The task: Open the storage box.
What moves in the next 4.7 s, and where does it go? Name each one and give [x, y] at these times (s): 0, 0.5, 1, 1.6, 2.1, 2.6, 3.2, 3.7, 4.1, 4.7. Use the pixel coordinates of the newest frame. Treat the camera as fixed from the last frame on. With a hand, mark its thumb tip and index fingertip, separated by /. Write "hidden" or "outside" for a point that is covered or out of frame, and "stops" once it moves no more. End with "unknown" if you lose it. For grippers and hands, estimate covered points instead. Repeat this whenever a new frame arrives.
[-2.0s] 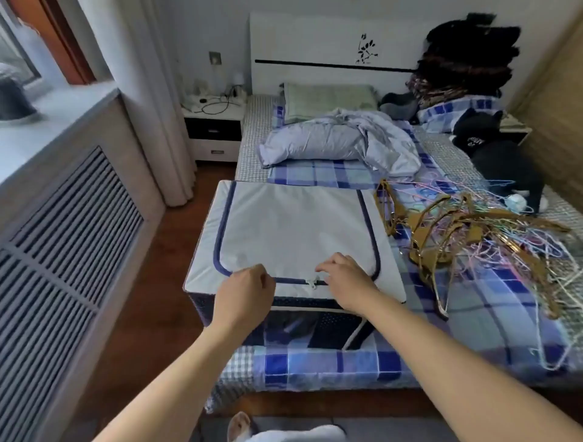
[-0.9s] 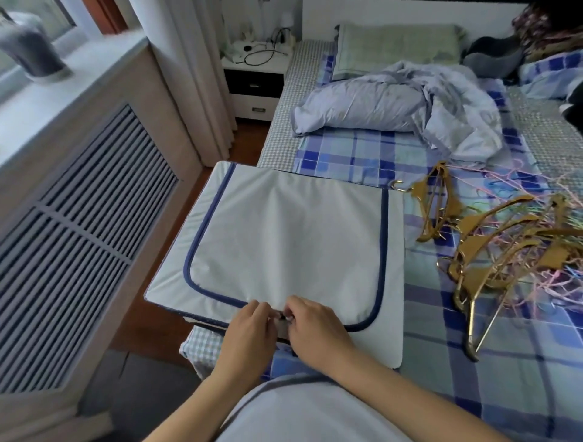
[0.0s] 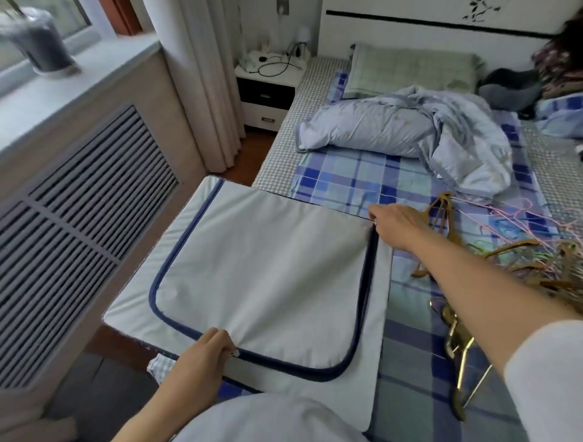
gray and navy fabric storage box: [260, 287] [262, 288] [254, 278] [243, 280] [236, 282] [242, 250] [277, 261] [277, 273] [269, 286] [254, 281]
left hand: [227, 345]/[233, 355] [232, 354]/[238, 354] [192, 333]/[209, 326] [186, 197]/[200, 196] [211, 191]/[223, 182] [183, 234]/[194, 223] [234, 204]/[250, 174] [237, 192]/[238, 182] [198, 253]/[204, 231] [162, 259]/[175, 209]
right hand: [387, 220]/[377, 221] [282, 299]/[288, 294] [230, 347]/[234, 339] [232, 354]/[229, 343] [227, 357]/[230, 348] [369, 13]/[366, 7] [344, 229]/[346, 203] [362, 223]/[358, 208] [360, 225]/[363, 203] [392, 357]/[405, 359]

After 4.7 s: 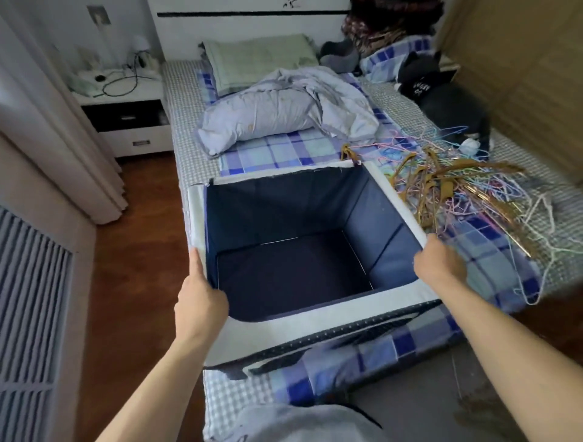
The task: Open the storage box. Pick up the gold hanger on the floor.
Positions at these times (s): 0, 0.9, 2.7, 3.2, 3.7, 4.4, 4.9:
gray and navy fabric storage box: [305, 264] [354, 297] hidden hidden hidden hidden hidden
gold hanger: hidden hidden [564, 431] [564, 431] [559, 432] [557, 435] [541, 414]
gold hanger: hidden hidden [532, 430] [532, 430] [532, 430] [543, 431] [540, 419]
gold hanger: hidden hidden [513, 429] [513, 429] [513, 429] [513, 429] [497, 413]
gold hanger: hidden hidden [556, 398] [556, 398] [523, 401] stops
left hand: [211, 298]/[191, 245] [248, 357]/[244, 345] outside [529, 388]/[533, 392] [511, 389]/[510, 390] [513, 406]/[511, 404] [509, 392]/[515, 391]
right hand: [424, 253]/[429, 250] [462, 299]/[456, 274] outside [545, 426]/outside [548, 431]/[548, 433] outside [517, 426]/[518, 430]

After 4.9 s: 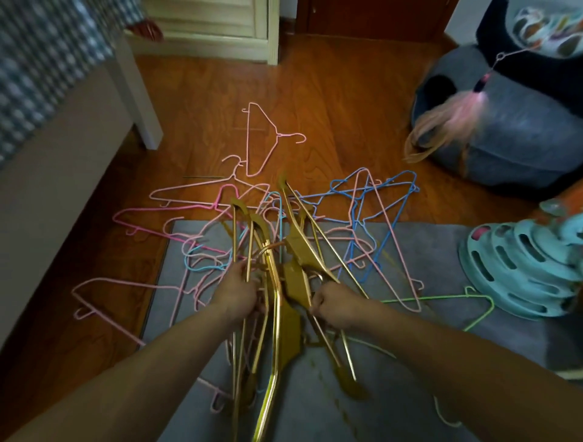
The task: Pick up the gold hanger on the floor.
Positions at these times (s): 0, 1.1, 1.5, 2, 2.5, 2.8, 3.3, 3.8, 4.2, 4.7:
gold hanger: [308, 250] [297, 225] [314, 181] [316, 160] [264, 194] [226, 208] [224, 200] [187, 241] [167, 243] [166, 246]
gold hanger: [301, 284] [241, 259] [241, 259] [241, 259] [241, 259] [241, 259] [241, 259] [241, 259] [241, 259] [259, 259]
gold hanger: [285, 328] [263, 308] [235, 262] [225, 273] [242, 311] stops
gold hanger: [260, 287] [186, 276] stops
left hand: [258, 280]/[260, 265] [226, 280]/[232, 258] [232, 218]/[247, 200] [213, 229]/[227, 207] [202, 165]/[210, 172] [169, 198]/[181, 196] [201, 195]/[191, 202] [169, 156]/[174, 173] [143, 154]/[150, 167] [158, 165]/[160, 180]
right hand: [314, 306]/[320, 312] [314, 264]/[315, 264] [334, 236]/[334, 232] [311, 219]/[311, 219] [285, 244]/[285, 244] [257, 255]/[259, 253] [273, 229]/[264, 228] [298, 243]/[298, 241] [313, 302]/[314, 301] [313, 294]/[315, 284]

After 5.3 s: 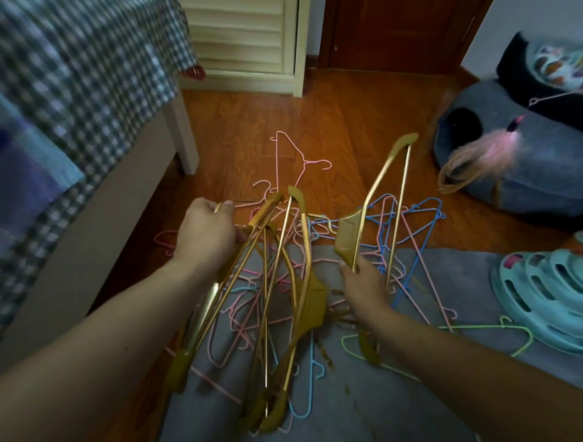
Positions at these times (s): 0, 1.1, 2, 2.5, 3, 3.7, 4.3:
gold hanger: [230, 269] [229, 277] [223, 291] [244, 306] [260, 311] [250, 321] [242, 315]
gold hanger: [355, 235] [370, 196] [328, 138] [319, 147] [329, 161] [325, 154] [348, 120]
gold hanger: [308, 305] [298, 287] [248, 279] [258, 294] [298, 302] [274, 304] [281, 245]
left hand: [228, 195]/[231, 204] [230, 207]/[232, 212] [282, 221]/[292, 231] [293, 233]/[302, 253] [310, 231]/[324, 239] [285, 256]/[306, 264] [292, 256]/[293, 281]
right hand: [342, 263]/[341, 267] [357, 206]/[350, 223] [303, 177]/[300, 173] [301, 186]/[293, 184] [295, 203]/[290, 202] [310, 181]/[301, 179] [339, 124]/[320, 137]

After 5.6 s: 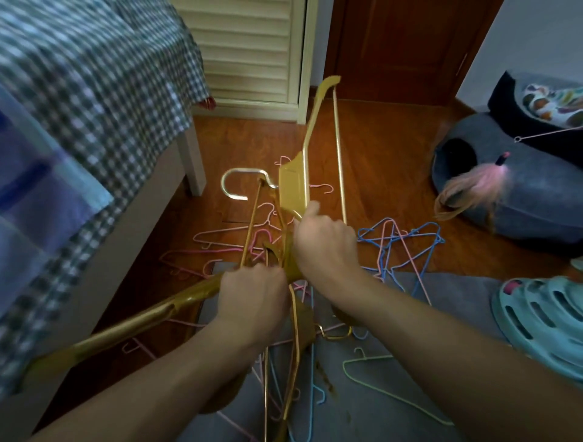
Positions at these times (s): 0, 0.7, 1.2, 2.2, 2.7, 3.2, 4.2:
gold hanger: [241, 365] [235, 341] [194, 262] [229, 314] [209, 304] [220, 296] [241, 318]
gold hanger: [298, 185] [369, 198] [322, 220] [269, 282] [228, 300] [239, 286] [252, 308]
gold hanger: [232, 284] [323, 365] [323, 365] [323, 365] [323, 365] [360, 381] [242, 245]
left hand: [284, 277]/[272, 287] [265, 288]/[269, 290] [178, 207]/[191, 227] [276, 239]/[270, 260] [225, 215]/[236, 212] [228, 217]/[244, 212] [274, 239]/[275, 261]
right hand: [299, 218]/[305, 214] [360, 215]/[371, 223] [331, 220]/[351, 232] [291, 269]/[296, 261] [370, 348]/[373, 354] [412, 387]/[407, 385] [290, 162]/[286, 180]

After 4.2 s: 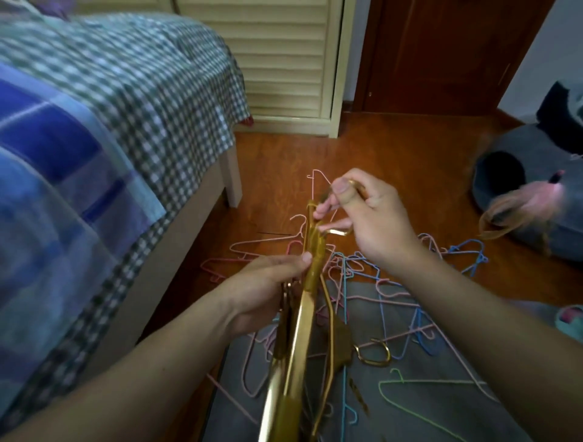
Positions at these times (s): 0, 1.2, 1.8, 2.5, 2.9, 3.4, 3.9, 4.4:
gold hanger: [283, 328] [267, 323] [255, 308] [265, 336] [254, 326] [246, 328] [253, 319] [263, 341]
gold hanger: [293, 319] [280, 319] [268, 305] [277, 332] [265, 322] [259, 323] [265, 316] [276, 336]
gold hanger: [312, 264] [298, 257] [324, 284] [292, 335] [280, 322] [268, 328] [271, 319] [273, 335]
gold hanger: [337, 343] [337, 343] [337, 343] [337, 343] [337, 343] [331, 342] [336, 289] [303, 329]
left hand: [317, 254]/[314, 274] [298, 250]/[306, 266] [273, 244]/[288, 245] [289, 272]/[297, 262] [268, 261]/[280, 254] [260, 257]/[270, 255] [274, 238]/[287, 240] [278, 251]/[298, 255]
right hand: [335, 181]/[330, 199] [333, 198]/[314, 224] [330, 214]/[327, 233] [338, 292]/[341, 304] [386, 345]/[387, 342] [378, 343]/[378, 348] [317, 218]/[333, 244] [305, 235]/[296, 264]

